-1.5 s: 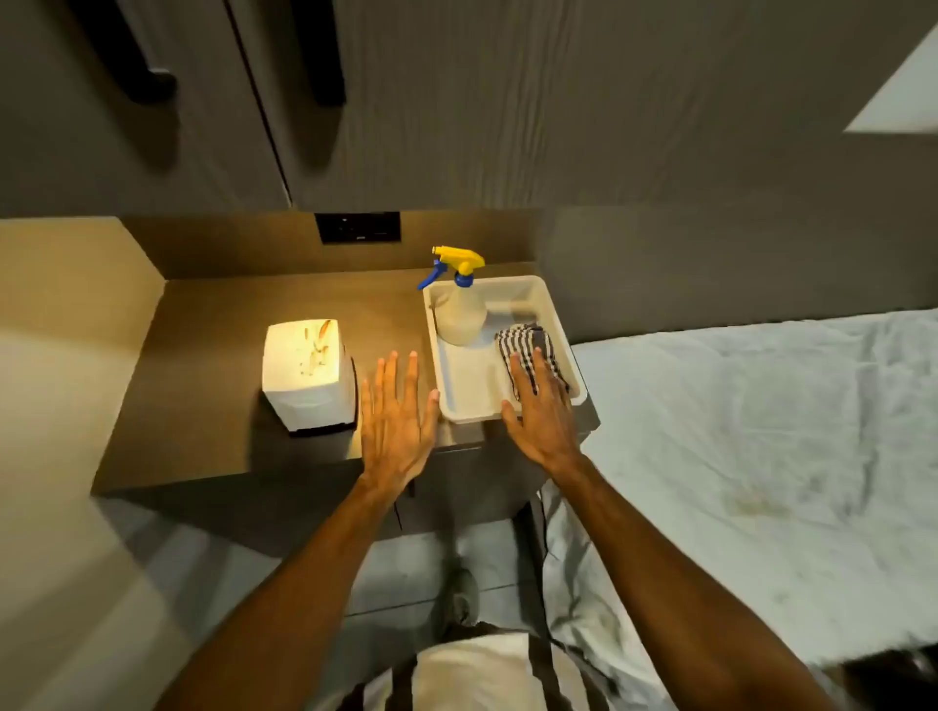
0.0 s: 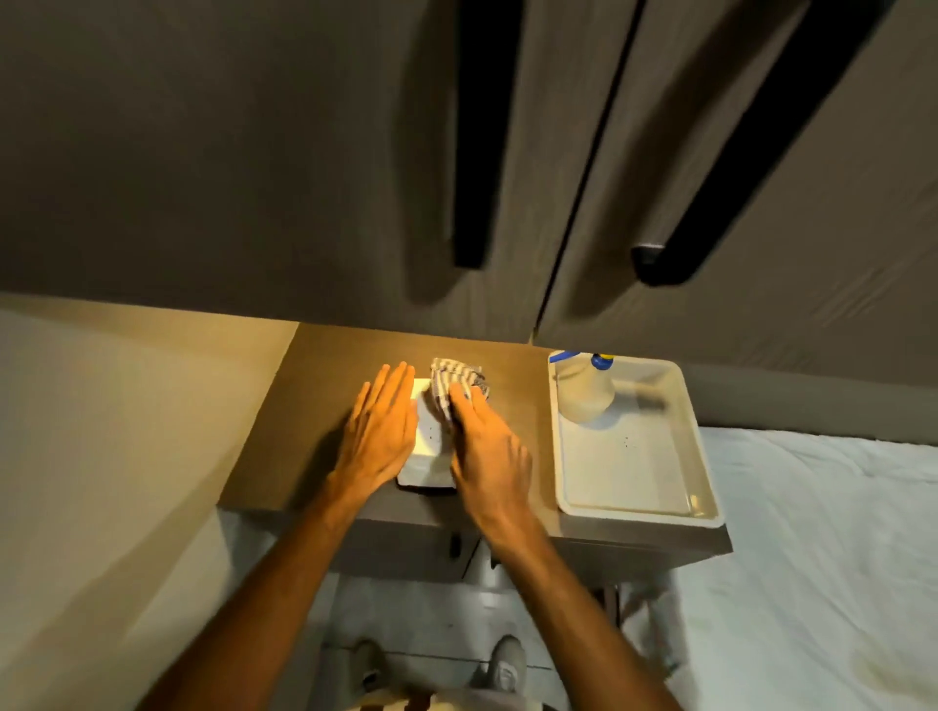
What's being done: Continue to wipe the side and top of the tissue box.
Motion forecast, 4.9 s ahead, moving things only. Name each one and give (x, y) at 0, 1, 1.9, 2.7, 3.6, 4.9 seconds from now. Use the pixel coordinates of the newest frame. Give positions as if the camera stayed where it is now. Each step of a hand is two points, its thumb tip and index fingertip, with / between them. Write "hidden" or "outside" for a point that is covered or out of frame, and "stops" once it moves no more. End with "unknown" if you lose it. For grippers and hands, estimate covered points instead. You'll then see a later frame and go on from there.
striped checkered rag: (457, 386) (436, 393) (443, 411) (457, 389) (460, 384) (433, 398)
right hand: (455, 427)/(459, 378) (418, 408)/(423, 373) (418, 443)/(428, 398) (449, 400)/(469, 369) (454, 395)/(469, 365) (414, 432)/(431, 388)

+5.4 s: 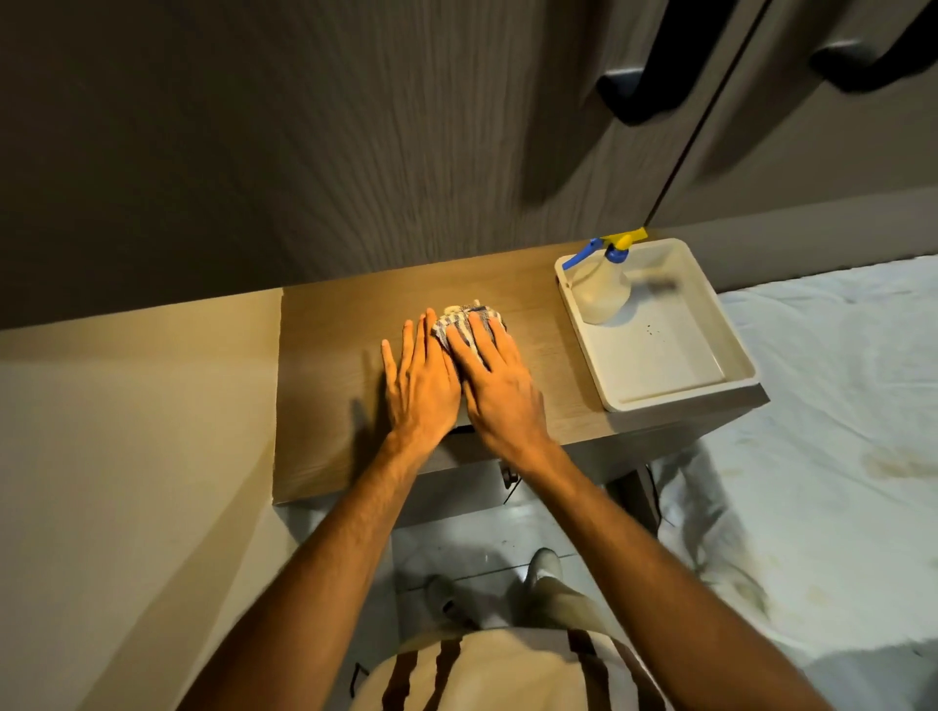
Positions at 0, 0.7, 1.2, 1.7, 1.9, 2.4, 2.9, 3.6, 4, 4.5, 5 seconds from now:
striped checkered rag: (467, 331) (491, 295) (521, 364) (516, 347) (519, 346) (522, 356) (525, 364) (505, 319) (514, 337) (516, 342) (549, 353)
left hand: (447, 355)/(431, 320) (448, 346)/(427, 315) (497, 327)/(477, 295) stops
right hand: (460, 372)/(458, 325) (501, 311)/(496, 284) (528, 372)/(528, 347) (518, 354)/(518, 333) (525, 354)/(522, 331) (524, 363)/(523, 335) (526, 371)/(526, 343) (518, 333)/(512, 312) (522, 354)/(522, 329) (522, 354)/(519, 331) (546, 374)/(555, 344)

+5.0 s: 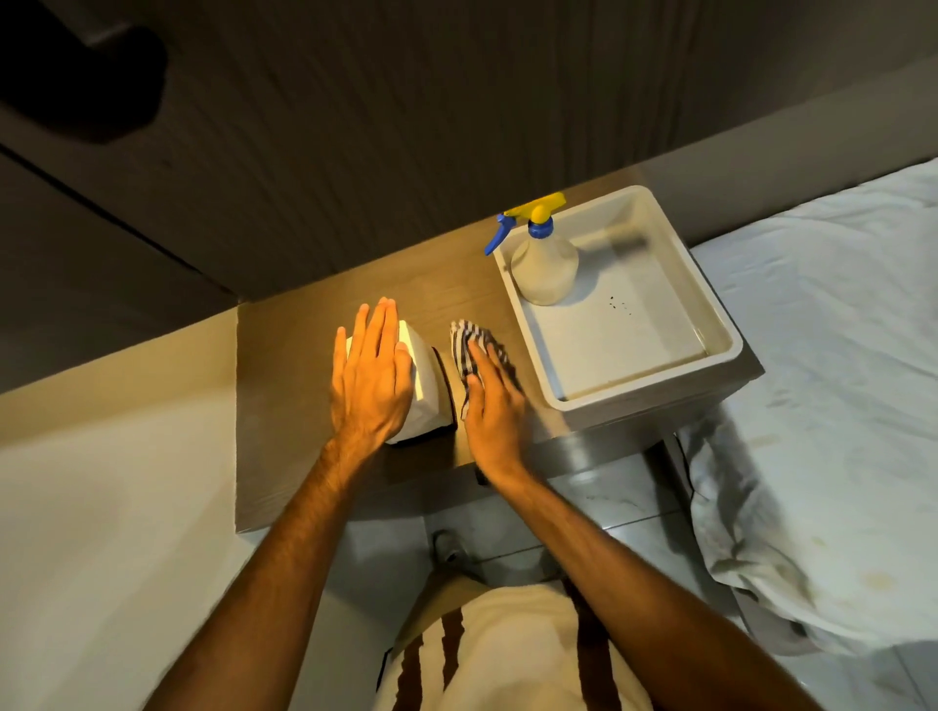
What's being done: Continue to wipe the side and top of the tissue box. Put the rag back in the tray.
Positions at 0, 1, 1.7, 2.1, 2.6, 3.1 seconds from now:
striped checkered rag: (475, 356) (490, 432) (625, 300) (590, 325) (645, 303) (645, 311)
left hand: (400, 345)/(385, 306) (424, 353)/(407, 302) (557, 369)/(520, 334) (559, 369)/(520, 334) (562, 371)/(522, 333) (520, 369)/(496, 345)
right hand: (472, 381)/(481, 345) (503, 479)/(479, 426) (625, 345)/(604, 297) (596, 359)/(579, 332) (643, 342)/(629, 290) (652, 345)/(629, 296)

